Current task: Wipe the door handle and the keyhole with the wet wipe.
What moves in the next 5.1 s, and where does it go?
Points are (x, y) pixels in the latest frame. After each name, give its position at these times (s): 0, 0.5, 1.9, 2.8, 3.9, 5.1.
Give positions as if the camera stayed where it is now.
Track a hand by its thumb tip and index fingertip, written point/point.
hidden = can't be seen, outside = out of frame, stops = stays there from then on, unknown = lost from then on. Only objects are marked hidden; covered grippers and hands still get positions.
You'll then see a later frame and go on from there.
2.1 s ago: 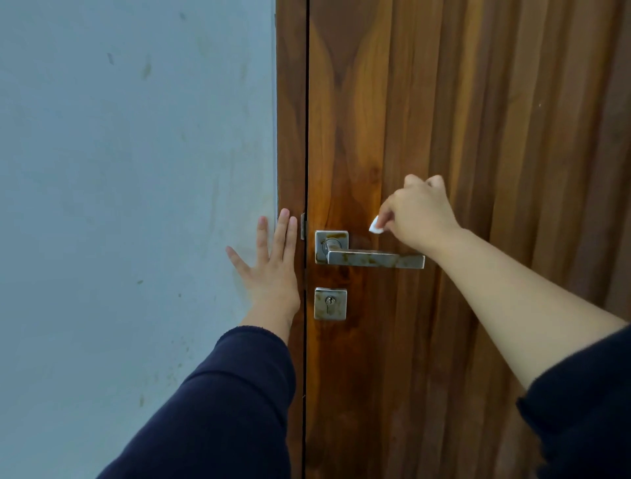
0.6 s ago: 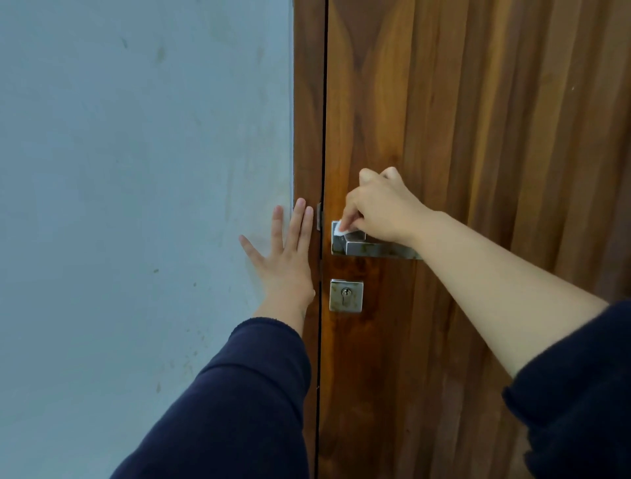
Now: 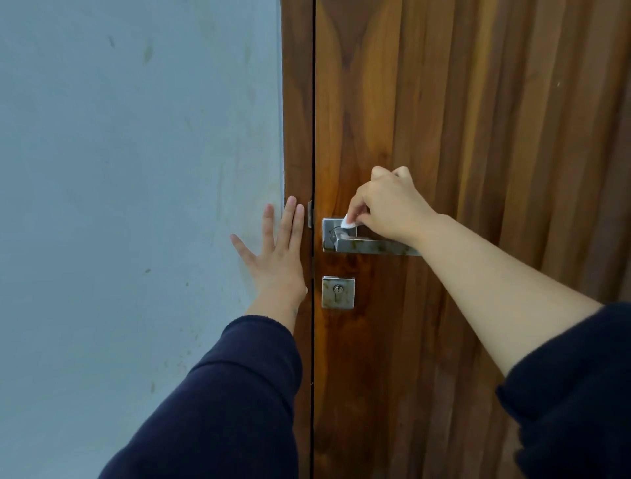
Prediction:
small white wet wipe: (347, 223) (337, 223) (370, 235) (390, 241) (415, 242) (391, 232)
right hand: (350, 213)/(346, 218) (337, 213)/(331, 214) (380, 219)/(363, 228) (406, 225)/(388, 234) (431, 237)/(415, 235) (392, 241)/(394, 234)

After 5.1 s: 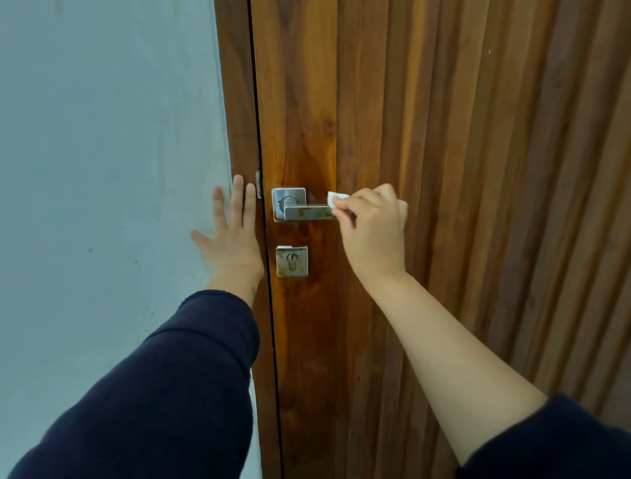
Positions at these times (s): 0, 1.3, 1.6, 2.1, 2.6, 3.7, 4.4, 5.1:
small white wet wipe: (335, 198) (296, 203) (281, 208) (265, 204) (275, 210) (279, 214) (277, 242) (282, 217)
right hand: (337, 208)/(338, 201) (302, 205)/(301, 201) (291, 206)/(290, 204) (261, 191)/(262, 195) (268, 196)/(273, 194) (286, 200)/(278, 202) (286, 255)/(283, 238) (283, 262)/(288, 219)

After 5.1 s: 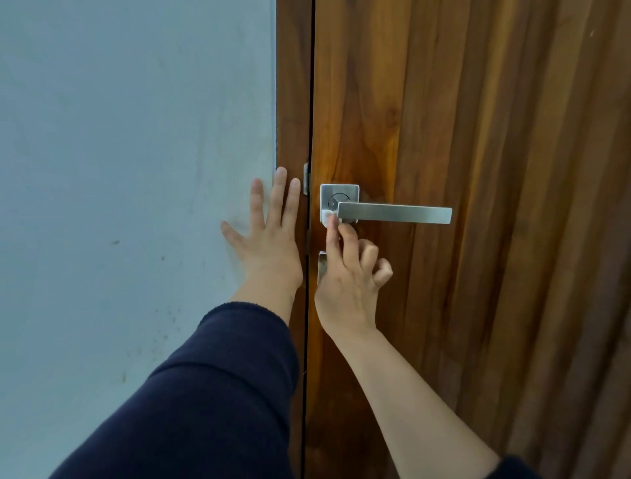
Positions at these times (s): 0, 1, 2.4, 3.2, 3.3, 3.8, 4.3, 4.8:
small white wet wipe: (327, 217) (353, 233) (382, 205) (372, 194) (365, 226) (370, 235) (358, 249) (368, 241)
right hand: (325, 269)/(336, 219) (351, 263)/(362, 226) (380, 226)/(384, 221) (372, 228)/(375, 202) (375, 245)/(376, 219) (384, 245)/(382, 226) (367, 256)/(363, 244) (378, 243)/(374, 235)

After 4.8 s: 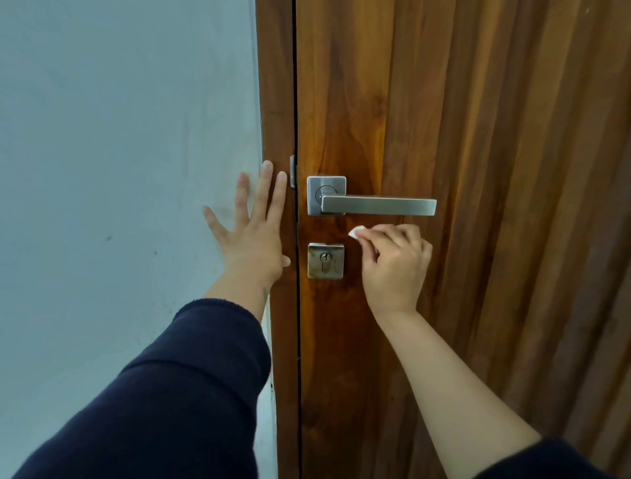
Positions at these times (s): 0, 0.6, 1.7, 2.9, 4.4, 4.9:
small white wet wipe: (356, 232) (324, 235) (312, 248) (306, 278) (334, 258) (345, 270)
right hand: (365, 235)/(362, 226) (335, 235)/(326, 230) (318, 251)/(317, 243) (319, 277)/(318, 276) (345, 249)/(344, 236) (352, 257)/(353, 253)

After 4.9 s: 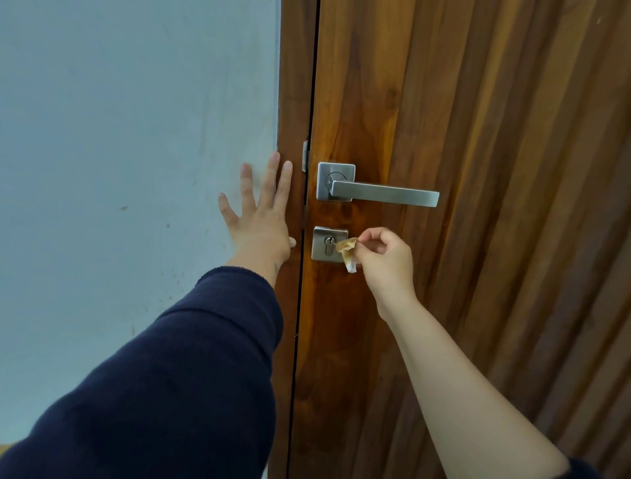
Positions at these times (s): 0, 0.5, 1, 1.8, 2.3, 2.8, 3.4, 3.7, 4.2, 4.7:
small white wet wipe: (348, 253) (347, 238) (362, 238) (333, 246) (331, 246) (343, 253) (337, 257) (323, 262) (315, 244) (316, 263)
left hand: (290, 239)/(280, 161) (291, 238)/(280, 161) (292, 238)/(281, 160) (291, 238)/(281, 161) (291, 238)/(281, 161) (291, 237)/(281, 160) (287, 240)/(272, 203) stops
right hand: (355, 241)/(356, 238) (348, 241)/(351, 216) (356, 236)/(352, 229) (344, 243)/(338, 236) (330, 248)/(338, 239) (344, 259)/(345, 248) (341, 263)/(339, 254) (328, 264)/(326, 257) (322, 243)/(320, 237) (324, 263)/(319, 257)

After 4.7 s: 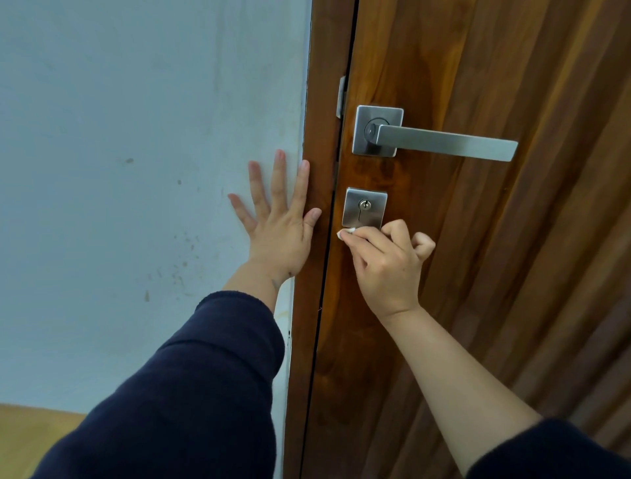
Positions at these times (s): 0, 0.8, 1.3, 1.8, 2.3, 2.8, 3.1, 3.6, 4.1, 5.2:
small white wet wipe: (346, 232) (366, 238) (382, 252) (406, 224) (407, 183) (402, 176) (403, 166) (355, 197) (348, 215) (386, 194)
right hand: (356, 231)/(350, 224) (372, 237)/(372, 231) (386, 252)/(386, 251) (412, 226)/(413, 221) (411, 183)/(412, 180) (408, 179)/(405, 171) (410, 172)/(406, 165) (364, 199)/(359, 194) (360, 215)/(356, 209) (393, 197)/(390, 190)

